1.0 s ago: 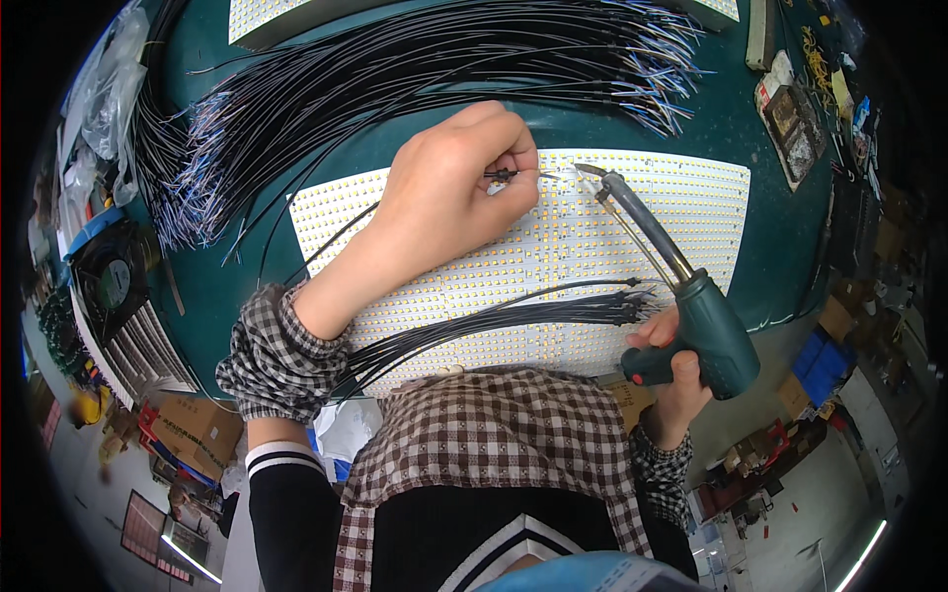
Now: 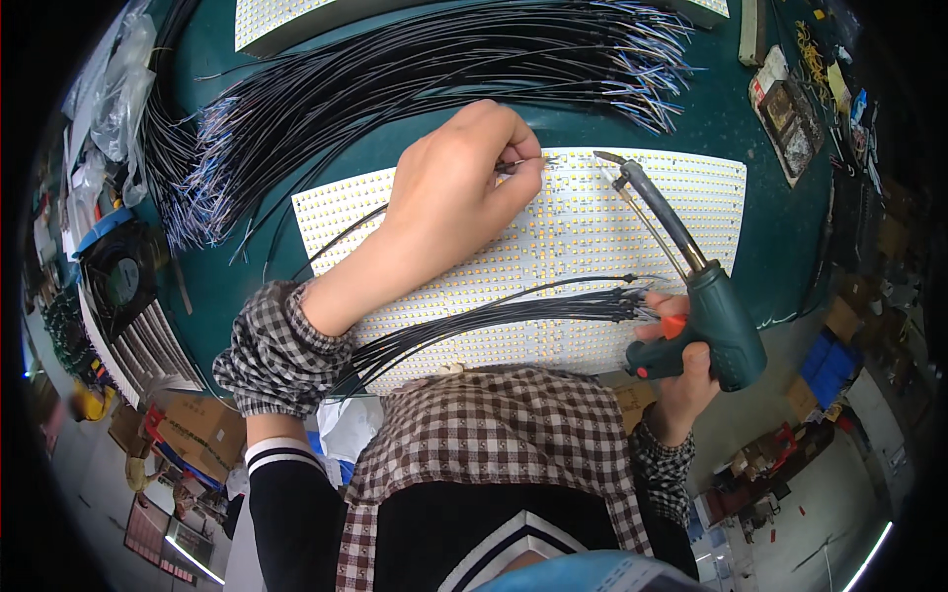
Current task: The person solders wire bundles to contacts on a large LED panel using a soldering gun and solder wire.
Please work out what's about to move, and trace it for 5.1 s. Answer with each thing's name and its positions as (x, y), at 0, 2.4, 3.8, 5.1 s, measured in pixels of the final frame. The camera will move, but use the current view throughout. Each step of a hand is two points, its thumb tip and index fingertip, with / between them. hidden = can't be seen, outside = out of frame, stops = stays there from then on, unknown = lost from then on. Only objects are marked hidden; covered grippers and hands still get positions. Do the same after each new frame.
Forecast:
green soldering gun: (708, 284) (690, 286) (752, 300) (705, 301)
black lead wire: (496, 302) (496, 302) (408, 274) (386, 254)
left hand: (534, 170)/(524, 162) (531, 170)/(520, 164) (532, 230)/(530, 216) (524, 198)/(516, 190)
right hand: (700, 349)/(680, 288) (677, 354)/(656, 322) (742, 367)/(720, 302) (698, 370)/(685, 295)

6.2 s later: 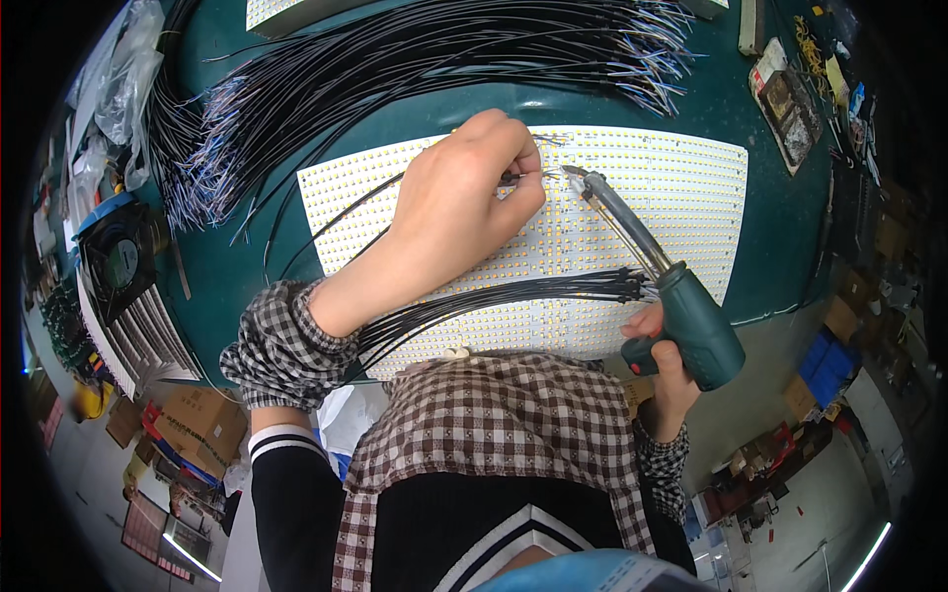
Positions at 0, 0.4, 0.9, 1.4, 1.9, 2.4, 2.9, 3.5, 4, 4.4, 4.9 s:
green soldering gun: (677, 284) (677, 285) (691, 284) (708, 280) (696, 283) (686, 285) (680, 284) (675, 283) (684, 284) (714, 298) (748, 304)
black lead wire: (384, 231) (383, 232) (382, 232) (391, 217) (396, 217) (397, 217) (397, 217) (397, 217) (396, 216) (382, 188) (382, 188)
right hand: (658, 351)/(646, 318) (651, 350)/(642, 320) (673, 348)/(655, 309) (698, 345)/(678, 286) (682, 349)/(664, 301) (659, 349)/(652, 316) (661, 348)/(647, 314) (642, 345)/(649, 311) (666, 349)/(649, 317) (697, 355)/(673, 321) (733, 369)/(713, 313)

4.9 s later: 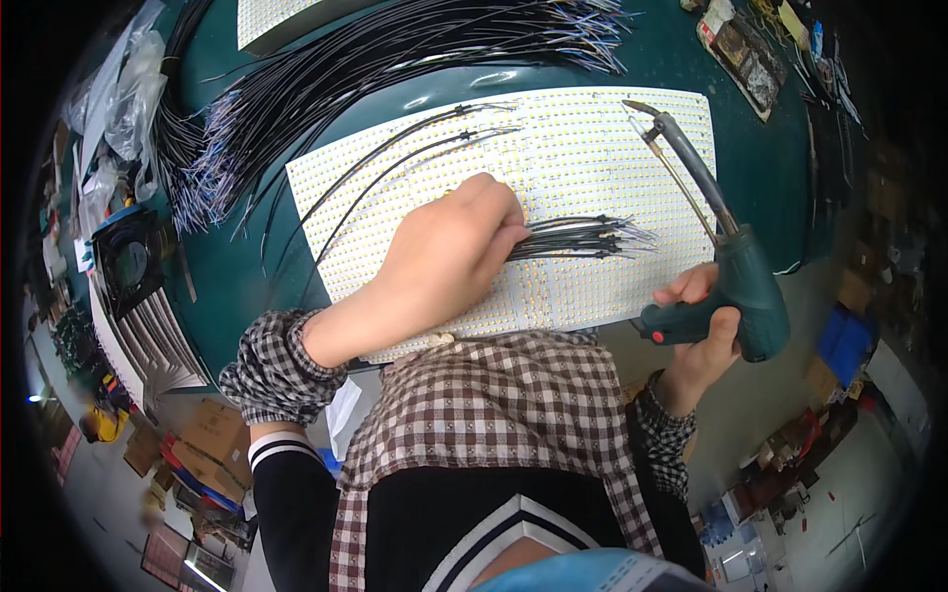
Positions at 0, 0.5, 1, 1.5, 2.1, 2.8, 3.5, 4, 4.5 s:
green soldering gun: (736, 249) (726, 229) (715, 236) (691, 243) (659, 252) (668, 251) (649, 251) (645, 251) (655, 251)
black lead wire: hidden (386, 216) (362, 230) (372, 230) stops
left hand: (517, 234)/(508, 225) (472, 195)/(468, 179) (486, 163)/(476, 157) (494, 165)/(484, 156) stops
right hand: (731, 318)/(704, 268) (724, 303)/(696, 253) (715, 305)/(684, 260) (687, 310)/(663, 253) (646, 316)/(631, 290) (654, 314)/(636, 285) (637, 316)/(625, 294) (630, 316)/(622, 295) (641, 315)/(629, 293)

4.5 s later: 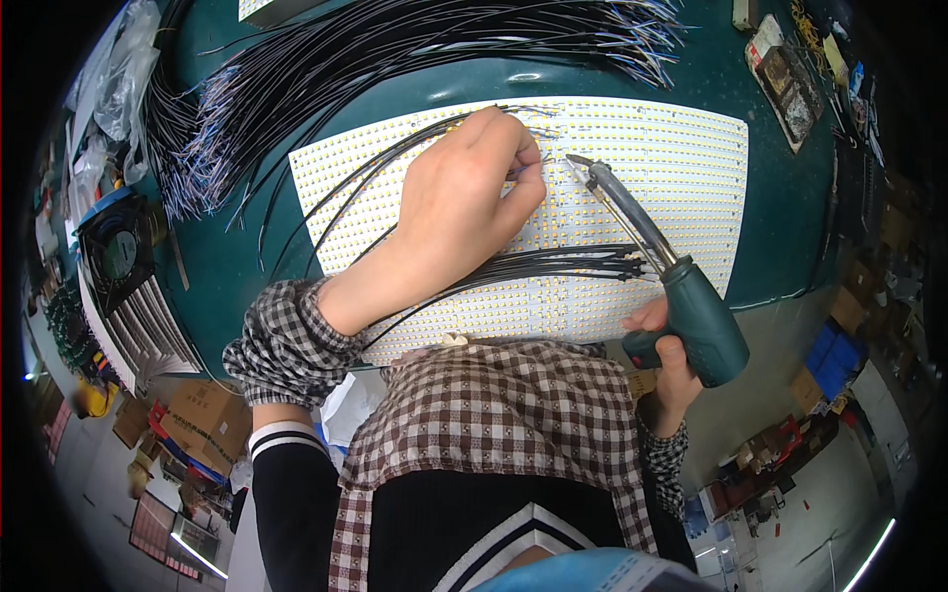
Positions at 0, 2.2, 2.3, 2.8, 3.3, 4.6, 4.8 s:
green soldering gun: (681, 278) (679, 281) (683, 283) (727, 280) (754, 290) (744, 253) (759, 273)
right hand: (664, 345)/(649, 313) (661, 344)/(647, 317) (664, 348)/(649, 319) (695, 304)/(682, 310) (753, 294)/(737, 266) (733, 270)/(721, 255) (765, 307)/(739, 258)

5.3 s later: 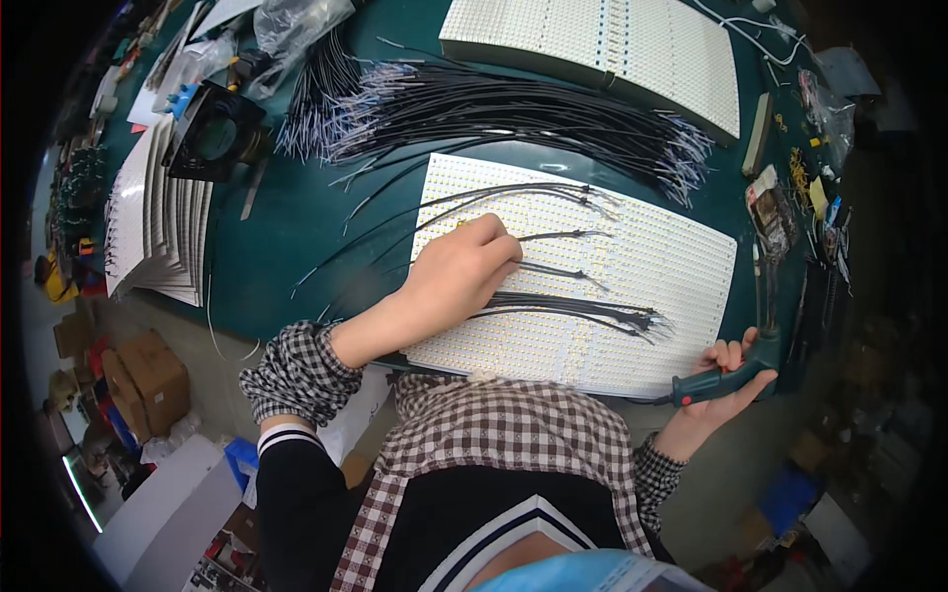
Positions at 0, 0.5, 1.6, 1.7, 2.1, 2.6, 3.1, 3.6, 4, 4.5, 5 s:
green soldering gun: (766, 340) (760, 325) (752, 349) (752, 348) (744, 340) (754, 352) (752, 367) (725, 363) (702, 371) (721, 365) (758, 368)
black lead wire: (444, 263) (432, 257) (465, 279) (465, 281) (439, 268) (464, 284) (461, 255) (484, 254) (486, 253) (490, 244) (434, 271)
left hand: (508, 271)/(510, 260) (491, 273)/(500, 258) (564, 294)/(573, 282) (565, 294)/(573, 282) (573, 262)/(573, 249) (586, 277)/(582, 267) (572, 268)/(572, 256) (581, 264)/(587, 257) (583, 266)/(588, 257) (593, 255)/(591, 245) (553, 258)/(559, 240)
right hand: (773, 377)/(750, 326) (775, 357)/(744, 314) (758, 380)/(738, 333) (758, 382)/(737, 335) (759, 372)/(739, 336) (759, 380)/(739, 342) (758, 411)/(729, 355) (729, 411)/(705, 357) (701, 418)/(682, 368) (724, 410)/(701, 355) (760, 393)/(750, 354)

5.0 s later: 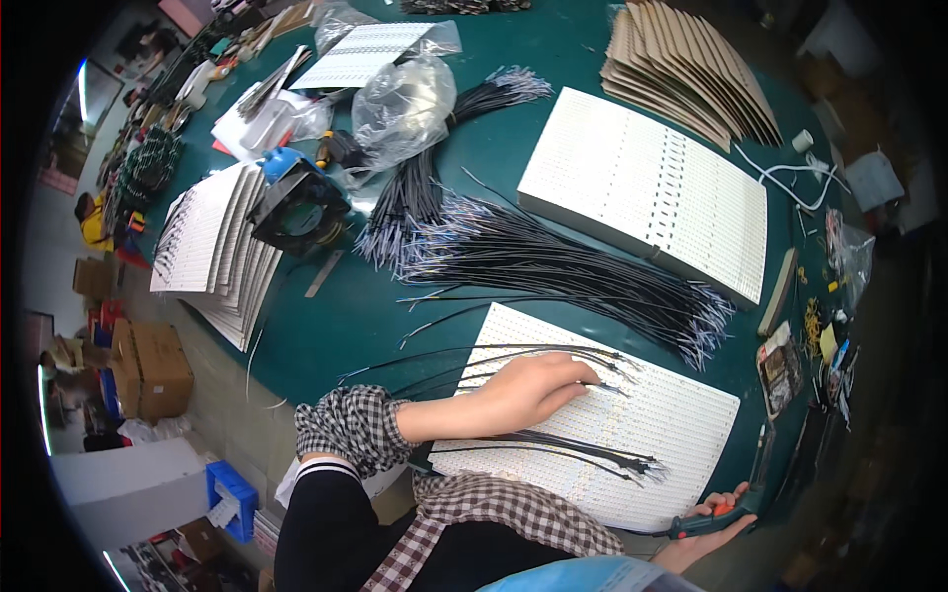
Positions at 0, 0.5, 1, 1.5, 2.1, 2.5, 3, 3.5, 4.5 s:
black lead wire: (477, 386) (495, 308) (500, 309) (595, 364) (612, 362) (611, 360) (681, 362) hidden hidden
left hand: (581, 394)/(589, 378) (581, 289)/(600, 262) (588, 279)/(601, 244) (651, 327)/(657, 322) (678, 346)/(691, 332) (670, 338)/(696, 319) (760, 327)/(758, 332) (827, 140)/(829, 142) (552, 403)/(559, 392)

